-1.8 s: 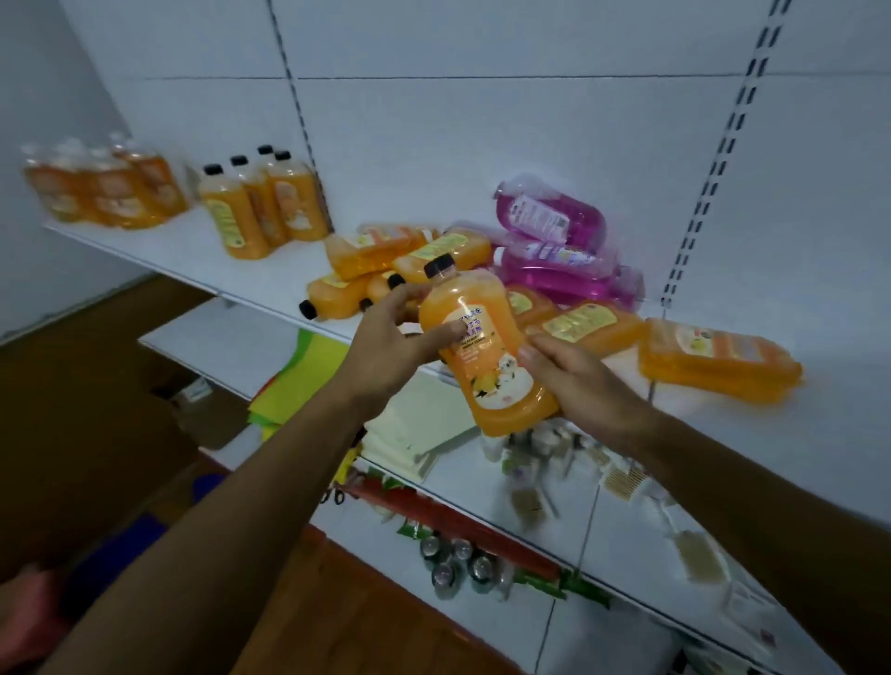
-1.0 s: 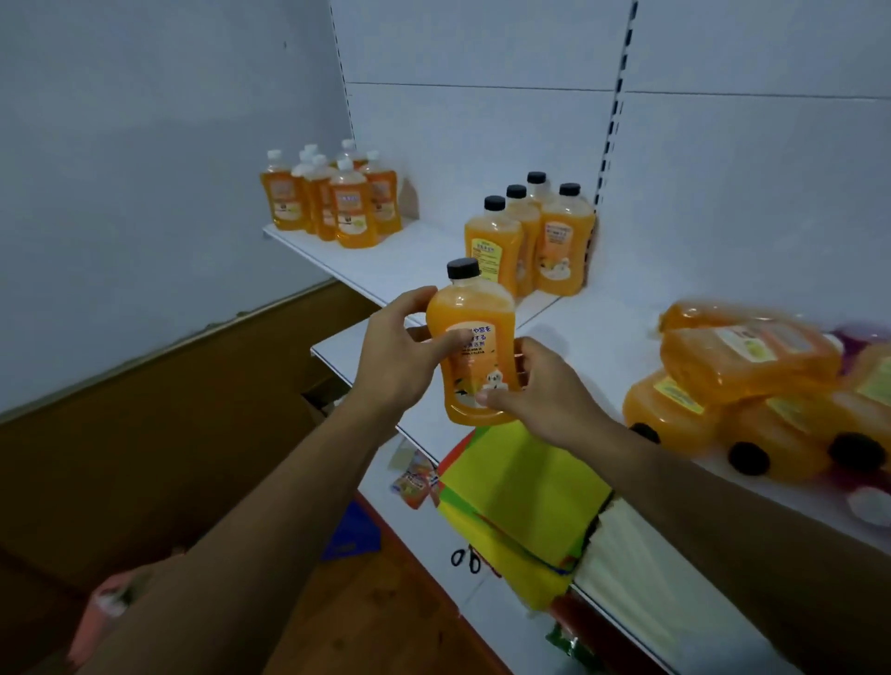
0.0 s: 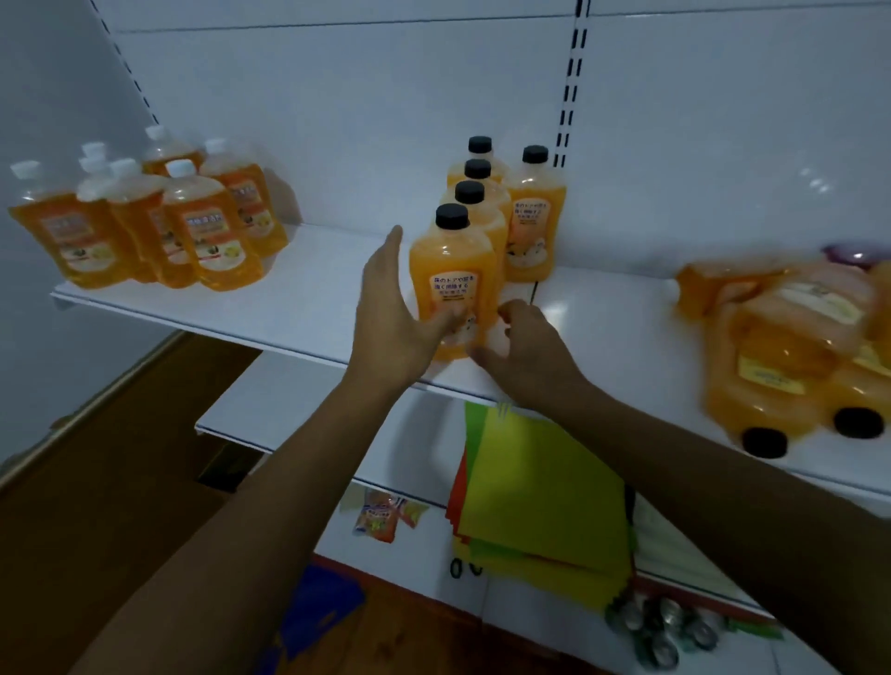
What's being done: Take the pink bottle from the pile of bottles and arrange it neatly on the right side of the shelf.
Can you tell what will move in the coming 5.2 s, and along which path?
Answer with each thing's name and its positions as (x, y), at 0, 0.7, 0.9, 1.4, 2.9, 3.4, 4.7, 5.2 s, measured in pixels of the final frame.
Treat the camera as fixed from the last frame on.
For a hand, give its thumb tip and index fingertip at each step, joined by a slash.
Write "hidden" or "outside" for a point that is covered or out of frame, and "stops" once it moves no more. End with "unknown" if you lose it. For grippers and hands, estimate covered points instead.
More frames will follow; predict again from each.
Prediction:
orange bottle with white cap: (805, 320) (805, 320) (805, 320) (797, 319) (213, 369) (178, 281) (203, 237) (195, 238)
left hand: (461, 303)/(397, 232) (871, 381)/(831, 333) outside/(885, 345) (856, 328)/(787, 293) (236, 441)/(201, 359) (205, 324)/(169, 278) (213, 280)/(203, 269) (230, 327)/(224, 306)
right hand: (466, 346)/(495, 313) (870, 469)/(881, 400) outside (862, 269)/(871, 267) (175, 353)/(198, 245) (145, 267)/(154, 192) (182, 239)/(185, 167) (186, 259)/(210, 193)

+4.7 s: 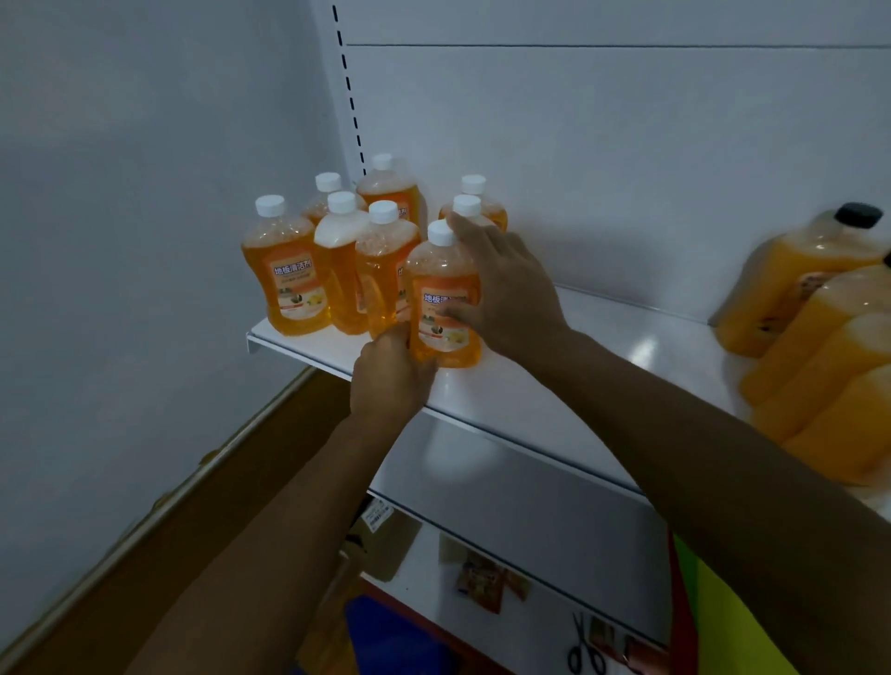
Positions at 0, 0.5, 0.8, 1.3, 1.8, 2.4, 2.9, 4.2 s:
left hand: (440, 347)/(424, 330) (506, 434)/(481, 395) (801, 608)/(745, 554) outside outside outside outside outside
right hand: (435, 304)/(456, 217) (490, 353)/(525, 265) (819, 530)/(836, 398) outside outside outside outside outside

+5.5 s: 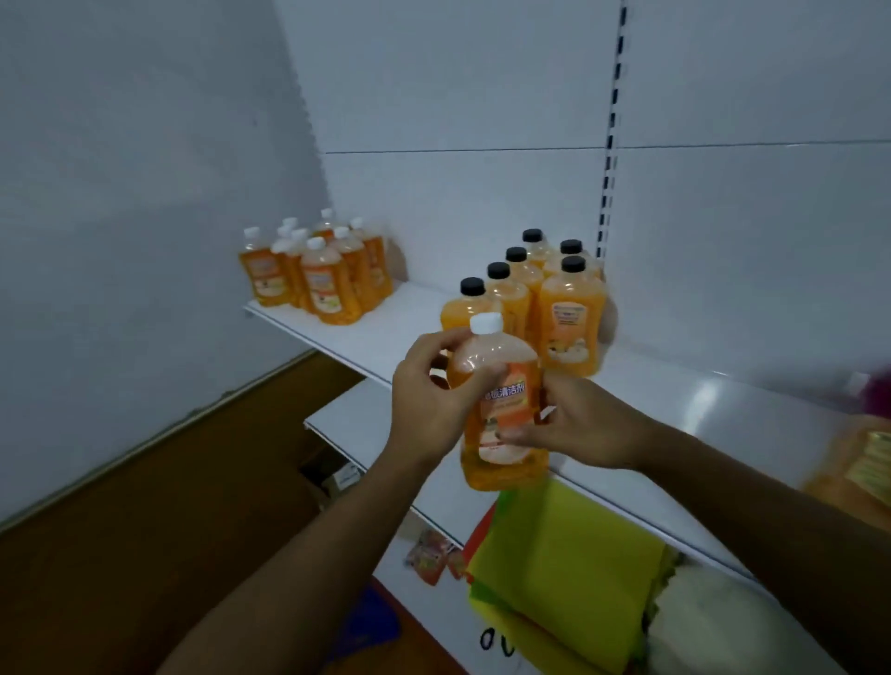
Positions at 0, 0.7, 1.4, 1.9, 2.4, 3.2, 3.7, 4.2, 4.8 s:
orange bottle with white cap: (498, 406) (280, 294) (295, 286) (305, 281) stops
orange bottle with black cap: outside outside outside outside outside outside outside outside (726, 405)
left hand: (498, 361)/(472, 330) (289, 288)/(265, 260) (296, 283)/(281, 259) (306, 283)/(282, 256) (343, 310)/(350, 310) (759, 479)/(752, 433) outside outside (679, 439)/(658, 392)
right hand: (497, 430)/(491, 389) (278, 311)/(305, 286) (289, 303)/(326, 273) (298, 299)/(333, 274) (324, 353)/(356, 322) (852, 556)/(886, 487) outside outside (752, 386)/(778, 340)

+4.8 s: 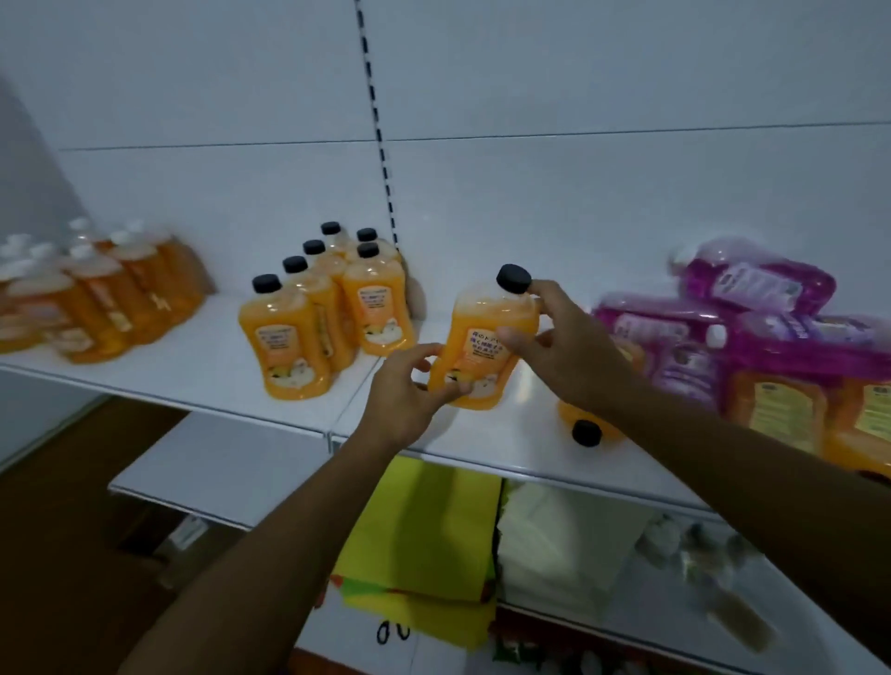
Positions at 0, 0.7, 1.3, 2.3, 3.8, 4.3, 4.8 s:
orange bottle with black cap: (484, 342) (370, 319) stops
orange bottle with black cap: (596, 404) (596, 404) (596, 404) (501, 316) (340, 354) stops
pink bottle with white cap: (686, 379) (686, 379) (686, 379) (686, 379) (686, 379) (686, 379) (667, 391)
left hand: (470, 382)/(451, 348) (376, 369)/(366, 331) (496, 384)/(469, 343) (487, 306)/(463, 298) (365, 422)/(327, 389) (640, 433)/(614, 378) (668, 442)/(662, 382)
right hand: (500, 324)/(513, 286) (375, 306)/(391, 272) (483, 324)/(495, 287) (498, 339)/(504, 312) (382, 361)/(384, 305) (634, 372)/(632, 330) (712, 422)/(676, 365)

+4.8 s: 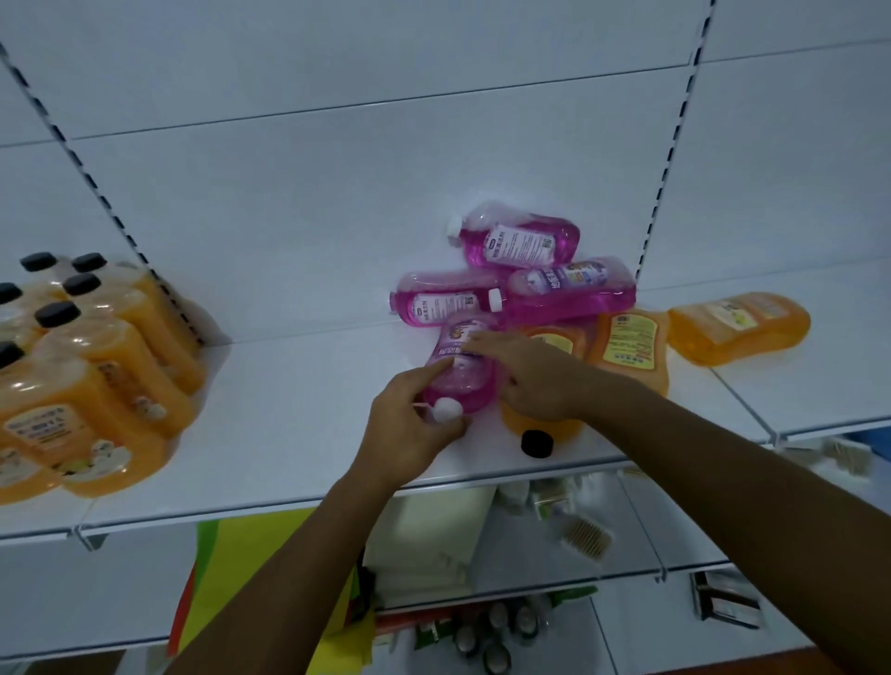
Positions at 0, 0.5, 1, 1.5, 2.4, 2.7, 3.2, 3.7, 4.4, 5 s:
pink bottle with white cap: (461, 366) (492, 291) (779, 261) outside outside stops
pink bottle with white cap: (564, 290) (564, 290) (564, 290) (564, 290) (564, 290) (564, 290) (564, 290) (564, 290) (573, 282) (864, 204)
left hand: (465, 418)/(452, 360) (482, 289)/(443, 244) (770, 314)/(743, 263) outside outside (828, 270)/(796, 242) (758, 351)/(716, 300) (722, 290)/(691, 258) (564, 298)/(538, 265) outside/(810, 142)
right hand: (501, 386)/(464, 339) (495, 314)/(505, 260) (812, 226)/(822, 203) outside outside (837, 267)/(824, 223) (748, 320)/(716, 290) (715, 294)/(700, 252) (603, 295)/(595, 263) (867, 250)/outside

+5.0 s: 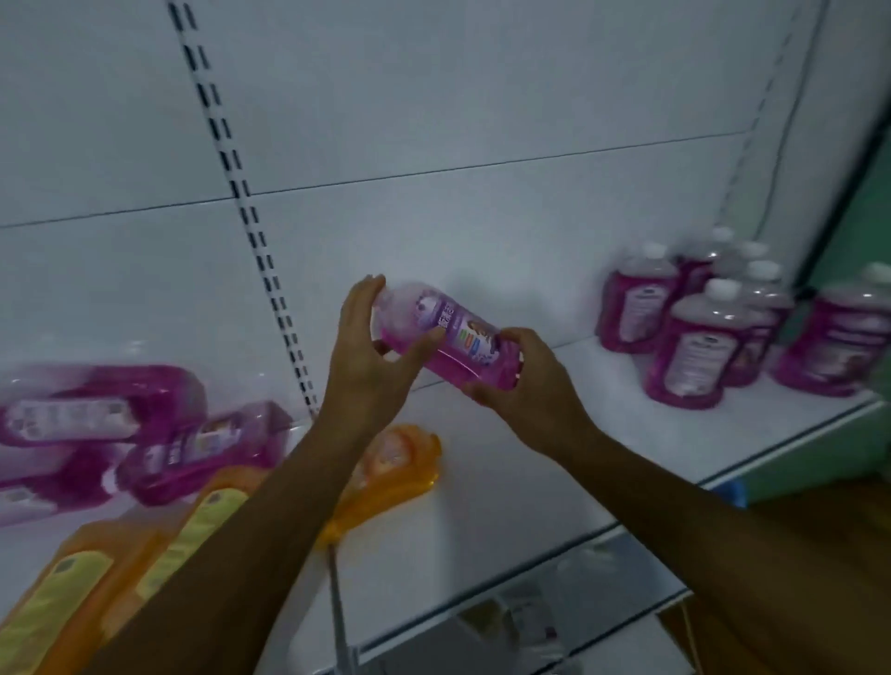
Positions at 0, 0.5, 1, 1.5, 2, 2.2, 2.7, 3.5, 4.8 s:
pink bottle with white cap: (448, 338) (672, 376) (681, 373) (688, 374) (688, 374) (688, 374) (688, 374) (688, 374) hidden
pink bottle with white cap: (95, 408) (95, 408) (95, 408) (95, 408) (95, 408) (107, 399) (155, 363) (552, 326) hidden
left hand: (441, 325)/(386, 275) (685, 375)/(656, 318) (684, 372)/(666, 315) (510, 366)/(488, 315) (72, 442)/(46, 411) (27, 421)/outside (77, 374)/(40, 336) (553, 307)/(540, 280) (169, 455)/(147, 437)
right hand: (462, 386)/(489, 339) (648, 425)/(684, 391) (656, 423)/(701, 399) (513, 405)/(552, 341) (178, 435)/(206, 370) (143, 423)/(162, 352) (185, 409)/(208, 361) (540, 374)/(555, 346) (282, 434)/(289, 402)

